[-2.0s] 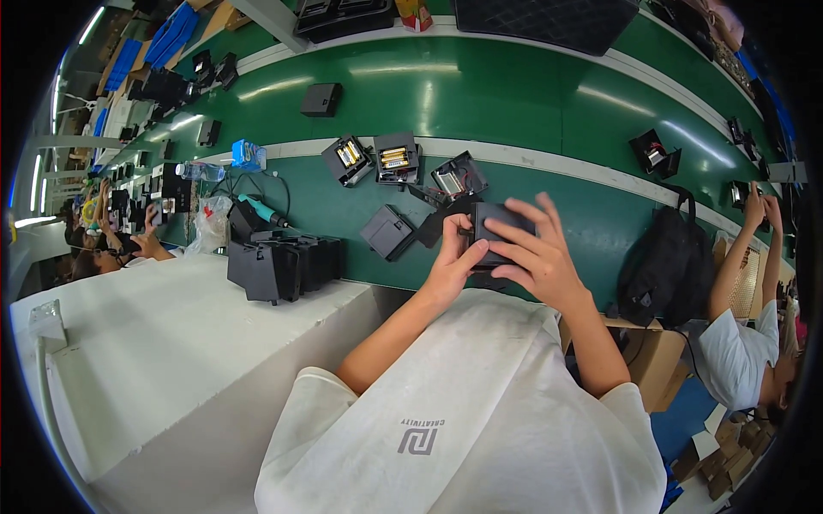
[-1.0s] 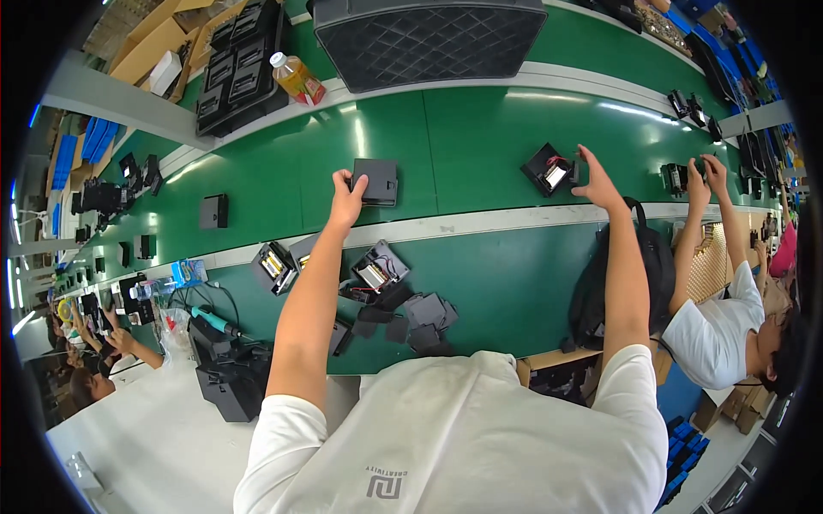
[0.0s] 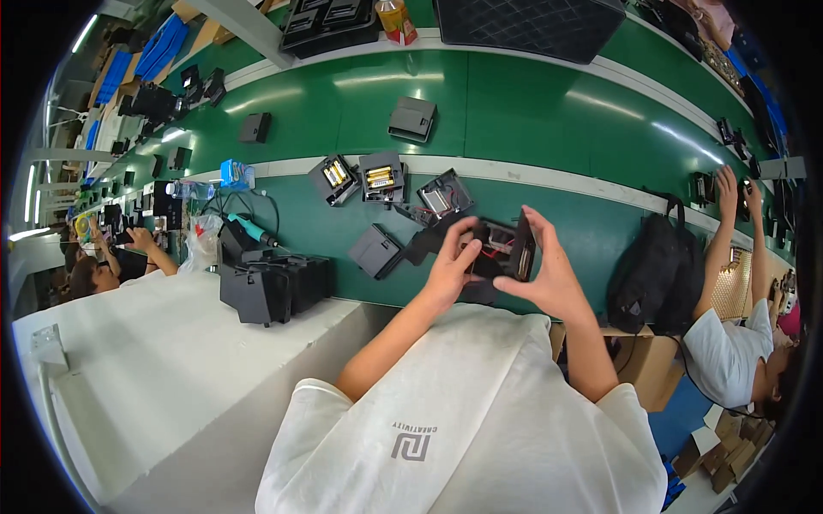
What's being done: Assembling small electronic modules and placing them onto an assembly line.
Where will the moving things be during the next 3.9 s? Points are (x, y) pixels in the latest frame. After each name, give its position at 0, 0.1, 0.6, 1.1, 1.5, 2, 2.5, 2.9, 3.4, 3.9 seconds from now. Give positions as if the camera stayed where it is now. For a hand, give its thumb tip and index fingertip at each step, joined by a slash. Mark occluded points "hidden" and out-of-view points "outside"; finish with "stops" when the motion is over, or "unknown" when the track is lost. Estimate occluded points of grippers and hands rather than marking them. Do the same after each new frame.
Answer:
black battery module: (499, 248) (492, 246) (475, 263) (368, 258) (397, 256) (453, 251) (481, 265) (482, 264) (498, 271) (505, 239)
flat black battery cover: hidden hidden hidden hidden (474, 248) (527, 251) (496, 258) (492, 264) (503, 274) (498, 252)
left hand: (484, 245)/(490, 229) (478, 245)/(471, 217) (479, 266)/(464, 229) (355, 259)/(357, 244) (387, 246)/(389, 234) (442, 240)/(446, 223) (465, 252)/(473, 234) (469, 257)/(476, 233) (489, 281)/(488, 238) (490, 241)/(488, 210)
right hand: (502, 291)/(510, 225) (494, 282)/(522, 224) (475, 284)/(508, 232) (430, 249)/(420, 232) (475, 253)/(475, 248) (530, 241)/(528, 247) (495, 277)/(490, 256) (496, 284)/(488, 262) (508, 270)/(515, 224) (524, 240)/(519, 203)

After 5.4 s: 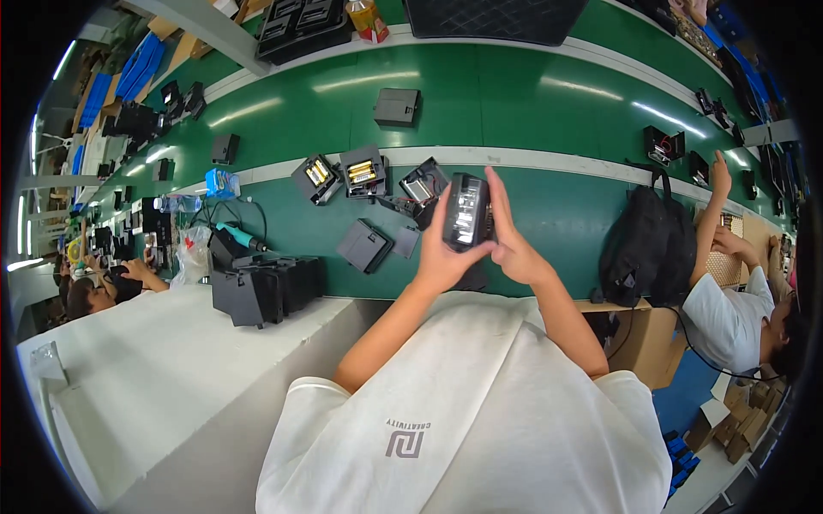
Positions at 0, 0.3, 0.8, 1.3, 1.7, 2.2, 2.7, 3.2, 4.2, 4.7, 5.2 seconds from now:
black battery module: (468, 212) (411, 231) (399, 237) (444, 253) (481, 227) (503, 129) (456, 100) (314, 118) stops
black battery module: (664, 145) (664, 145) (664, 145) (664, 145) (664, 145) (664, 145) (584, 77) (485, 174) (457, 272) (472, 275) (444, 255)
flat black battery cover: hidden hidden (480, 222) (475, 242) (473, 243) (482, 174) hidden hidden hidden hidden hidden
left hand: (480, 241)/(454, 190) (418, 238)/(405, 216) (403, 234)/(399, 221) (463, 242)/(456, 219) (468, 255)/(456, 217) (478, 170)/(467, 151) (439, 123)/(422, 109) (464, 165)/(482, 174) (460, 234)/(449, 234) (464, 265)/(448, 263) (424, 254)/(415, 253)
right hand: (478, 244)/(487, 176) (478, 224)/(483, 196) (479, 228)/(473, 209) (480, 235)/(476, 230) (493, 231)/(499, 192) (594, 139)/(605, 132) (577, 125)/(591, 120) (508, 230)/(506, 205) (480, 277)/(480, 226) (479, 267)/(488, 236) (501, 224)/(501, 209)

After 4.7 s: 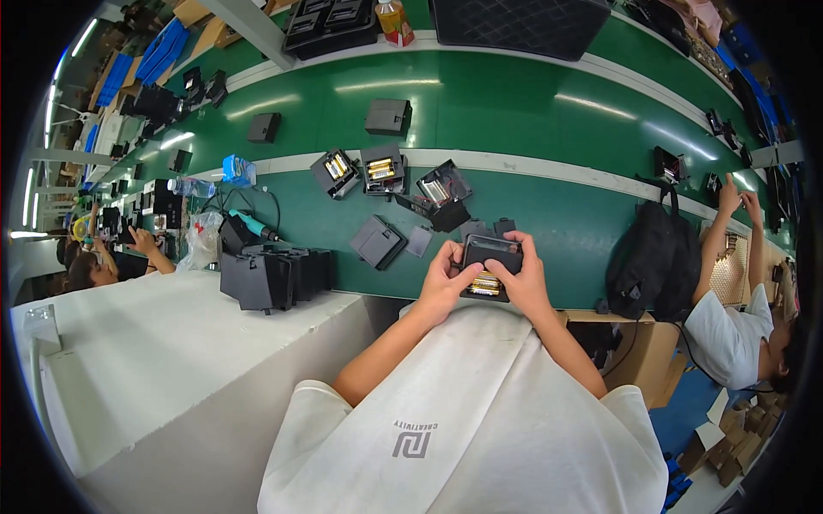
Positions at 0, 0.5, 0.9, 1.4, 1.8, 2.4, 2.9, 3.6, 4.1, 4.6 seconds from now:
black battery module: (490, 267) (460, 250) (488, 247) (513, 238) (510, 236) (518, 217) (467, 129) (415, 116) stops
black battery module: (669, 164) (669, 164) (669, 164) (669, 164) (669, 164) (669, 164) (598, 155) (576, 119) (516, 201) (506, 239)
flat black battery cover: (505, 226) (509, 229) (509, 255) (514, 256) (507, 255) (506, 238) hidden hidden hidden hidden
left hand: (476, 266)/(461, 262) (437, 254)/(429, 252) (462, 253)/(454, 247) (476, 246)/(471, 244) (486, 264)/(469, 246) (497, 238)/(477, 216) (455, 138)/(440, 127) (490, 182)/(490, 168) (471, 184)/(488, 177) (474, 236)/(470, 222)
right hand: (491, 269)/(501, 239) (513, 231)/(514, 216) (516, 272)/(521, 251) (513, 280)/(518, 265) (508, 279)/(510, 266) (521, 233)/(534, 197) (609, 163)/(629, 155) (551, 146)/(565, 136) (516, 258)/(512, 232) (505, 263)/(523, 225)

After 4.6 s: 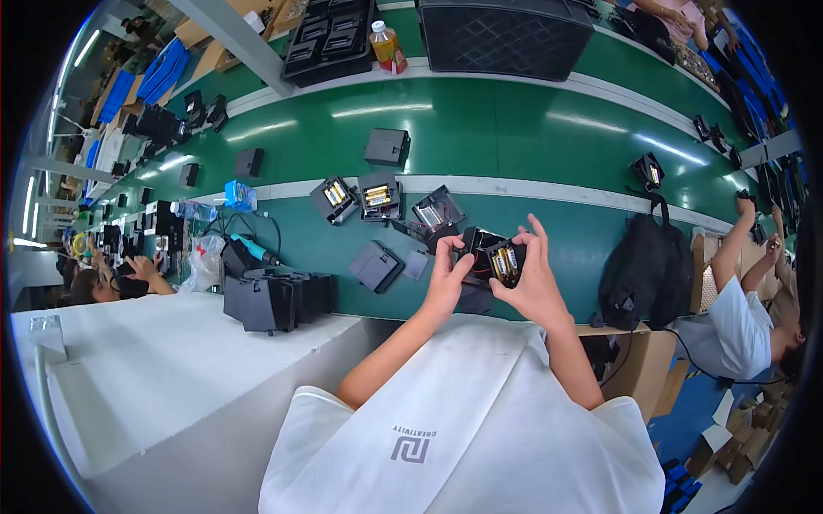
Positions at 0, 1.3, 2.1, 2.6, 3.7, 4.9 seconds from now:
black battery module: (491, 260) (429, 291) (442, 273) (482, 271) (501, 204) (423, 126)
black battery module: (647, 172) (647, 172) (647, 172) (647, 172) (647, 172) (489, 147)
flat black battery cover: hidden (469, 250) (486, 264) (490, 274) (485, 266) hidden
left hand: (467, 257)/(463, 244) (412, 295)/(407, 284) (434, 277)/(427, 263) (459, 278)/(453, 261) (474, 271)/(456, 247) (415, 145)/(398, 139)
right hand: (498, 281)/(513, 245) (460, 244)/(467, 235) (481, 273)/(482, 264) (498, 288)/(488, 275) (485, 281)/(492, 251) (491, 167)/(485, 131)

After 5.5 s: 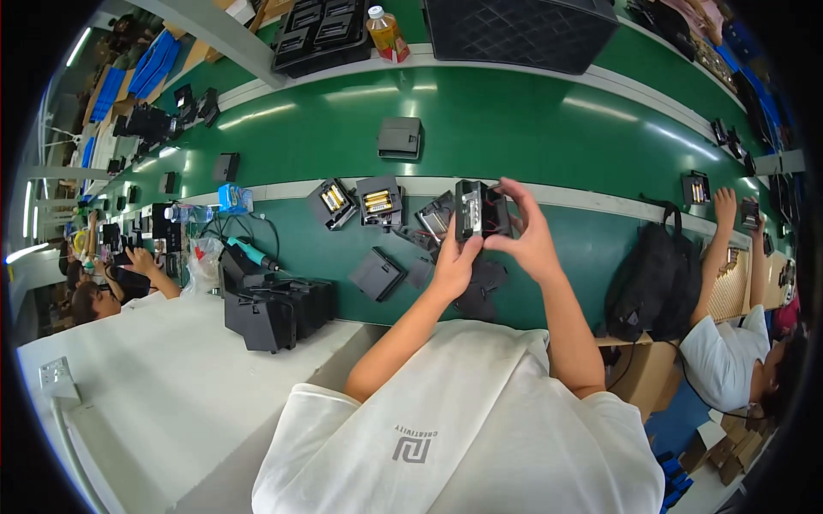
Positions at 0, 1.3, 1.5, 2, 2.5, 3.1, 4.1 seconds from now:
black battery module: (482, 213) (435, 281) (433, 286) (477, 303) (485, 310) (546, 212) (510, 173)
black battery module: (696, 189) (696, 189) (696, 189) (696, 189) (696, 189) (696, 189) (609, 147)
flat black battery cover: hidden hidden (481, 280) (484, 293) (486, 298) hidden hidden
left hand: (483, 240)/(467, 205) (429, 277)/(429, 270) (418, 278)/(418, 269) (462, 289)/(458, 258) (481, 309)/(473, 266) (481, 284)/(472, 248) (471, 287)/(473, 263)
right hand: (488, 239)/(501, 181) (479, 293)/(481, 268) (484, 290)/(480, 276) (499, 284)/(489, 276) (501, 293)/(502, 263) (544, 206)/(548, 193) (597, 156)/(614, 135)

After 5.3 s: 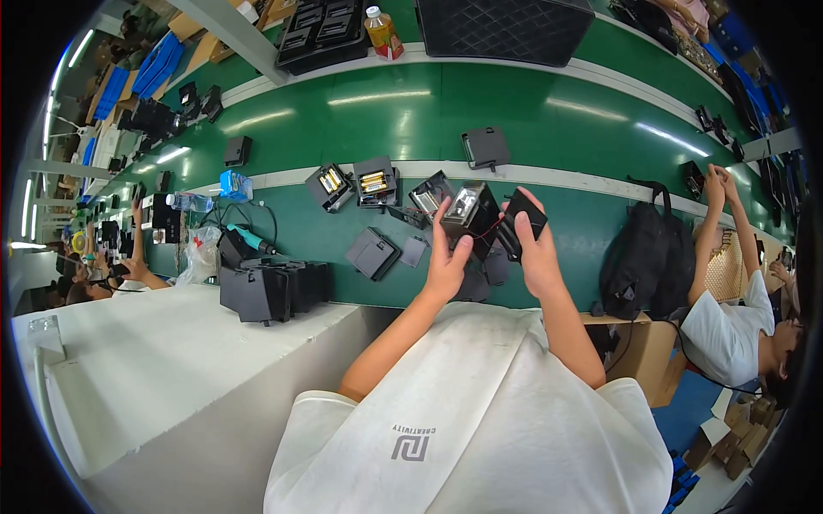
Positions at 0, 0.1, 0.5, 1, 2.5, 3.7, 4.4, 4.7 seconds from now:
black battery module: (482, 218) (483, 229) (483, 238) (494, 248) (456, 262) (518, 215) (535, 81) (485, 97)
black battery module: (692, 177) (692, 177) (692, 177) (692, 177) (692, 177) (692, 177) (605, 149) (595, 130)
flat black battery cover: hidden hidden hidden hidden (487, 234) (476, 258) hidden hidden
left hand: (485, 249)/(449, 200) (488, 255)/(453, 203) (495, 251)/(457, 202) (494, 251)/(470, 210) (432, 270)/(429, 252) (466, 264)/(453, 230) (469, 154)/(452, 136) (434, 132)/(424, 126)
right hand: (515, 214)/(516, 193) (521, 213)/(519, 193) (512, 220)/(517, 197) (497, 231)/(519, 193) (493, 236)/(489, 214) (486, 251)/(493, 212) (625, 155)/(627, 162) (571, 143)/(588, 137)

